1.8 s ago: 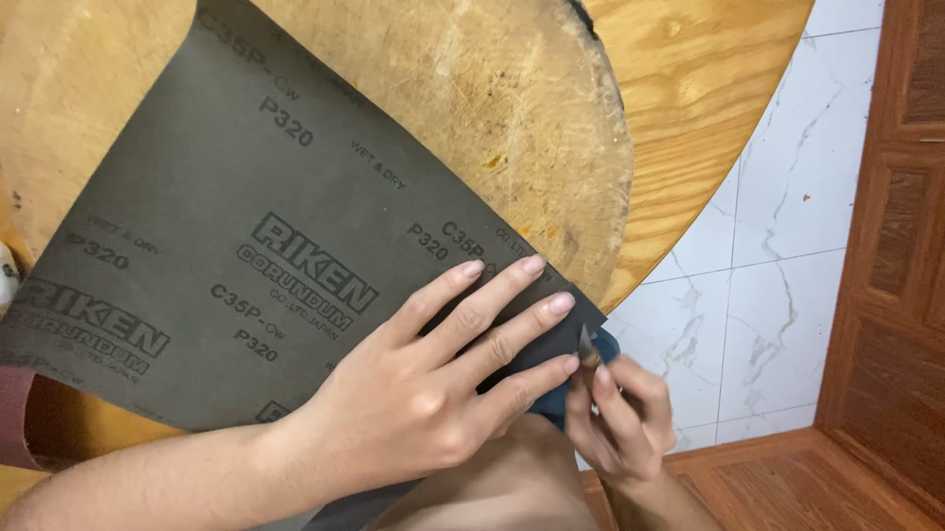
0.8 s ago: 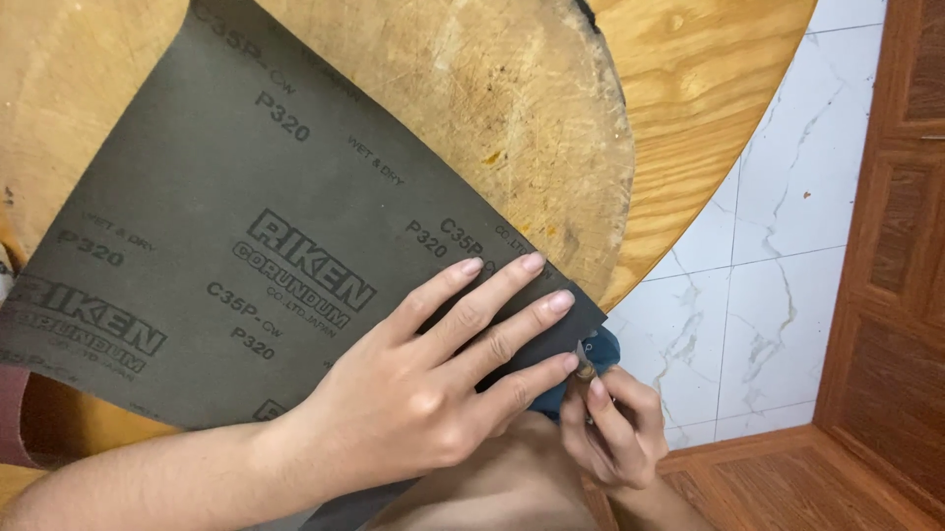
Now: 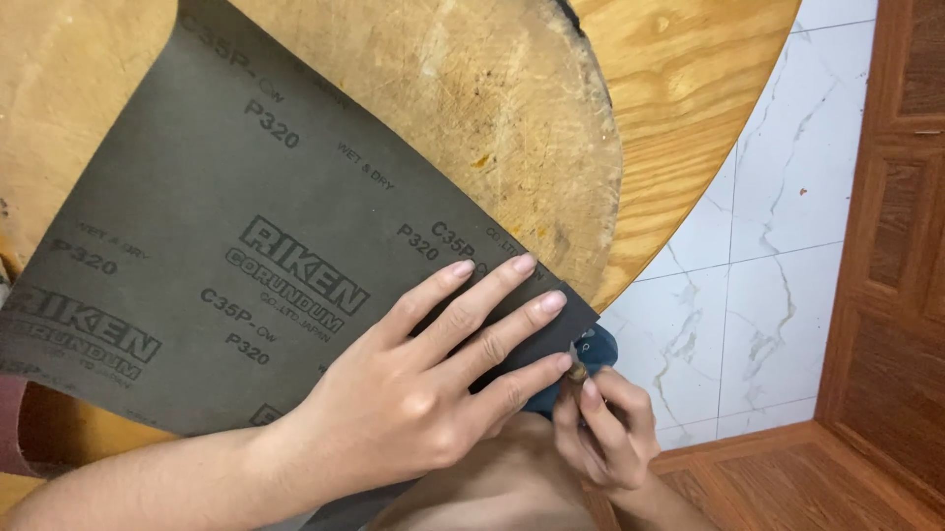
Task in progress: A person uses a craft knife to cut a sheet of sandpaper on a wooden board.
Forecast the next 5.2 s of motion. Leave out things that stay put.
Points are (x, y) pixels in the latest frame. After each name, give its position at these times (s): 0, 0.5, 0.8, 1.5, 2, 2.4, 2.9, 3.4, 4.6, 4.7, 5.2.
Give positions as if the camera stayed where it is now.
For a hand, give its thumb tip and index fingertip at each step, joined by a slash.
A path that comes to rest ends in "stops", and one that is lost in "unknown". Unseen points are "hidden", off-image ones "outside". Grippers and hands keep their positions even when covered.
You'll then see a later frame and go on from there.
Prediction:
craft knife with wooden handle: (579, 373) (579, 373) (577, 370) (572, 363) (577, 354) (571, 362) (581, 349) (556, 384) (554, 395) (564, 375) (567, 371)
left hand: (536, 383)/(563, 353) (531, 386)/(565, 357) (532, 387)/(564, 356) (531, 398)/(550, 338) (526, 396)/(548, 339) (526, 396)/(548, 339) (521, 404)/(547, 342) (519, 429)/(546, 340) (515, 420)/(544, 347) stops
right hand: (573, 379)/(589, 388) (576, 377)/(592, 388) (573, 377)/(589, 383) (567, 378)/(586, 378) (575, 362)/(591, 372) (568, 374)/(583, 380) (579, 362)/(594, 365) (559, 393)/(570, 402) (554, 406)/(564, 412) (566, 382)/(578, 391) (572, 377)/(582, 388)

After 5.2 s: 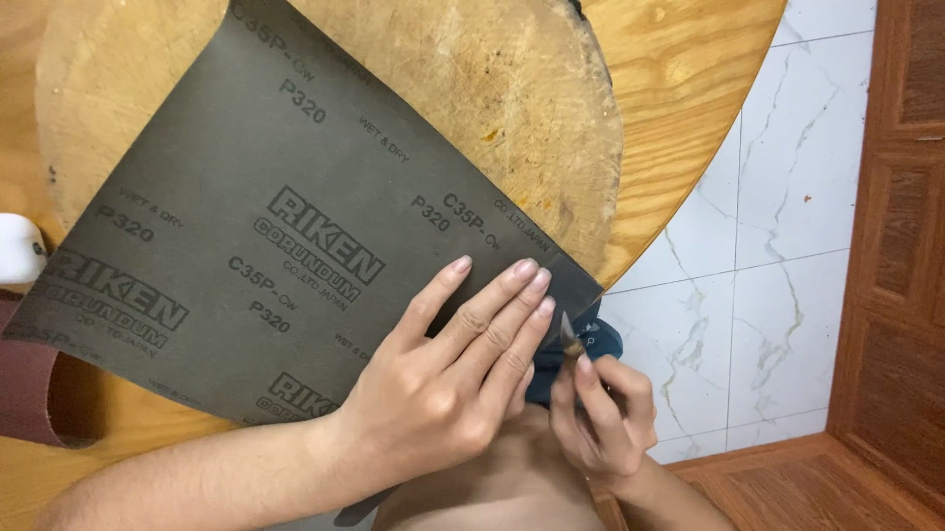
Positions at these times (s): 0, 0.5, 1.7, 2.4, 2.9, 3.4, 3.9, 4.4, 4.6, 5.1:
craft knife with wooden handle: (573, 348) (576, 341) (582, 341) (597, 333) (574, 342) (563, 359) (579, 333) (572, 337) (561, 353) (557, 373)
left hand: (527, 370)/(551, 305) (526, 373)/(549, 306) (518, 352)/(538, 279) (522, 351)/(551, 285) stops
right hand: (577, 356)/(587, 362) (576, 355)/(587, 357) (585, 352)/(596, 353) (591, 343)/(617, 348) (566, 360)/(583, 362) (562, 367)/(574, 376) (575, 344)/(592, 348) (565, 353)/(583, 355) (562, 356)/(574, 369) (561, 380)/(568, 388)

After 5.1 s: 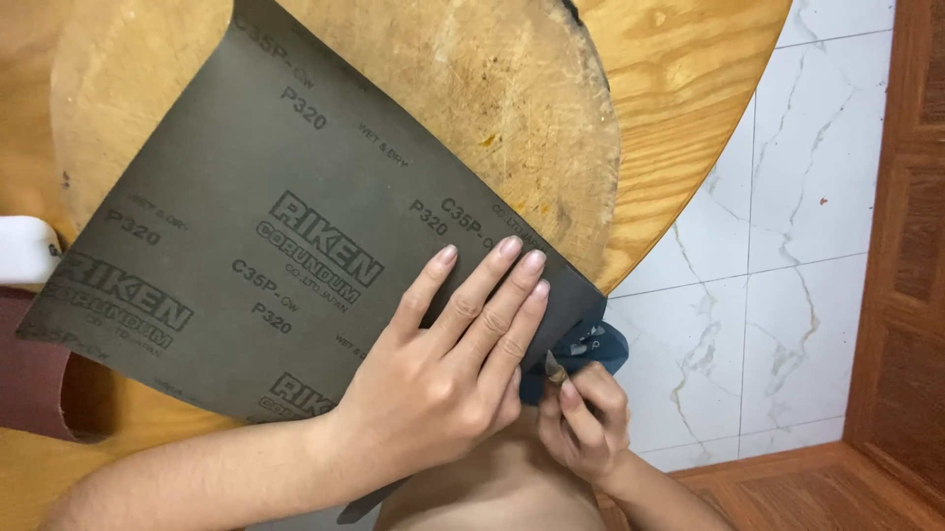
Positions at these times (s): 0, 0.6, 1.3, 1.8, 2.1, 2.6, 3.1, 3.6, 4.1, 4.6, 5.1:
craft knife with wooden handle: (557, 376) (587, 335) (569, 349) (583, 333) (569, 353) (583, 334) (572, 342) (561, 358) (565, 354) (590, 333) (560, 359)
right hand: (561, 383)/(567, 391) (583, 370)/(606, 342) (558, 379)/(587, 360) (572, 363)/(609, 345) (559, 380)/(588, 364) (572, 363)/(605, 350) (563, 369)/(595, 355) (551, 382)/(581, 362) (554, 379)/(586, 364) (581, 361)/(611, 344) (551, 387)/(580, 370)

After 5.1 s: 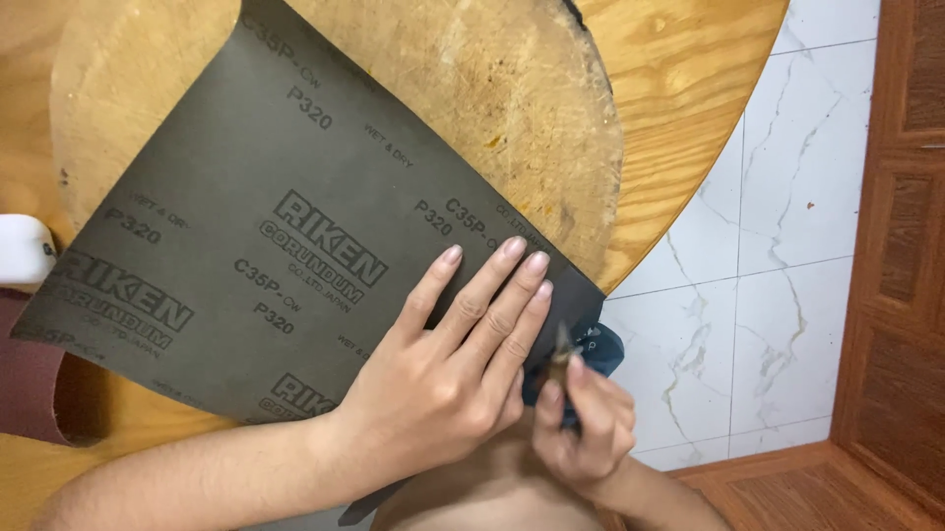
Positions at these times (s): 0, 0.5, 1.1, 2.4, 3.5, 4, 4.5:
craft knife with wooden handle: (560, 360) (558, 366) (574, 344) (548, 379) (544, 379) (559, 353) (553, 361)
right hand: (551, 387)/(580, 371) (553, 389)/(577, 375) (572, 374)/(596, 354) (546, 402)/(567, 385) (538, 401)/(565, 387) (548, 379)/(581, 364) (539, 385)/(574, 362)

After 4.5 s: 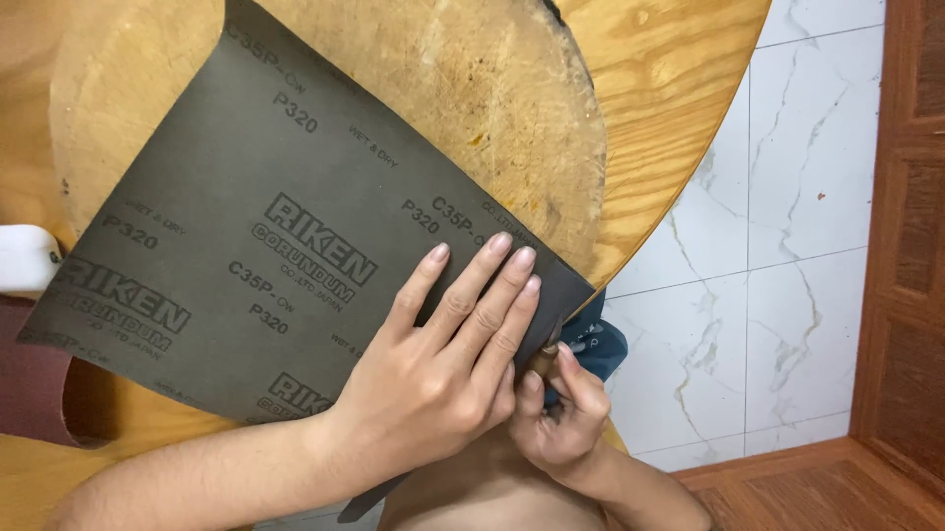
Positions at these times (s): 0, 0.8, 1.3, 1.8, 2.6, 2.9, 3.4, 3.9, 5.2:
craft knife with wooden handle: (546, 355) (541, 362) (545, 362) (549, 354) (565, 345) (574, 346) (574, 347) (578, 352) (577, 357)
left hand: (511, 351)/(534, 283) (513, 354)/(542, 288) (518, 354)/(541, 286) (520, 353)/(543, 286) (533, 373)/(539, 288) (534, 365)/(545, 298) (524, 357)/(551, 300) (518, 354)/(552, 301) (511, 350)/(546, 300)
right hand: (533, 380)/(567, 357) (527, 386)/(561, 359) (532, 386)/(565, 369) (536, 380)/(570, 362) (560, 381)/(589, 347) (570, 381)/(596, 350) (570, 382)/(591, 348) (583, 390)/(595, 353) (588, 396)/(597, 375)

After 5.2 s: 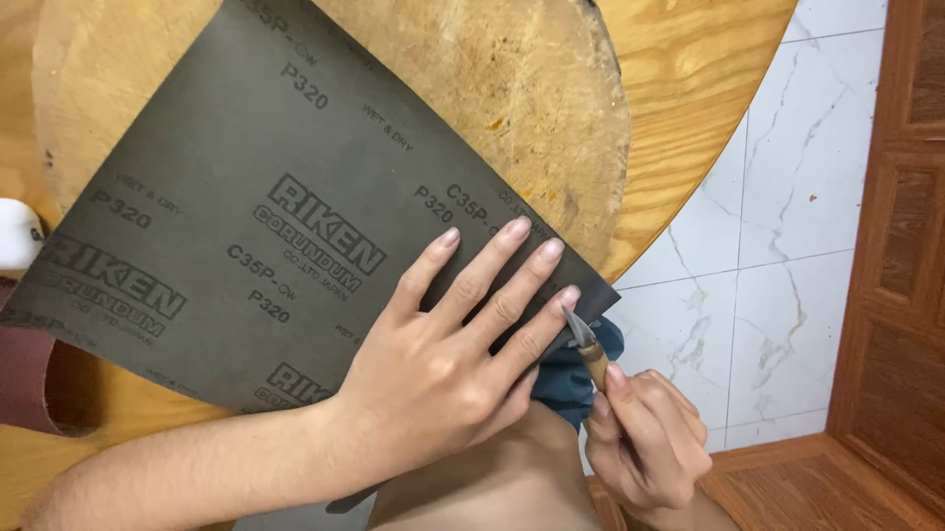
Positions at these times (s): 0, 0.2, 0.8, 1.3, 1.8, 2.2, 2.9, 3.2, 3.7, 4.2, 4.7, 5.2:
craft knife with wooden handle: (592, 354) (596, 364) (597, 370) (594, 367) (590, 345) (612, 358) (588, 372) (587, 346) (587, 363) (590, 351) (613, 386) (600, 370)
right hand: (602, 394)/(612, 373) (605, 403)/(617, 378) (608, 405)/(618, 385) (603, 404)/(613, 384) (595, 389)/(613, 362) (607, 399)/(637, 375) (587, 410)/(607, 390) (583, 384)/(608, 365) (584, 397)/(607, 382) (595, 359)/(614, 367) (617, 382)/(632, 403) (609, 373)/(619, 388)

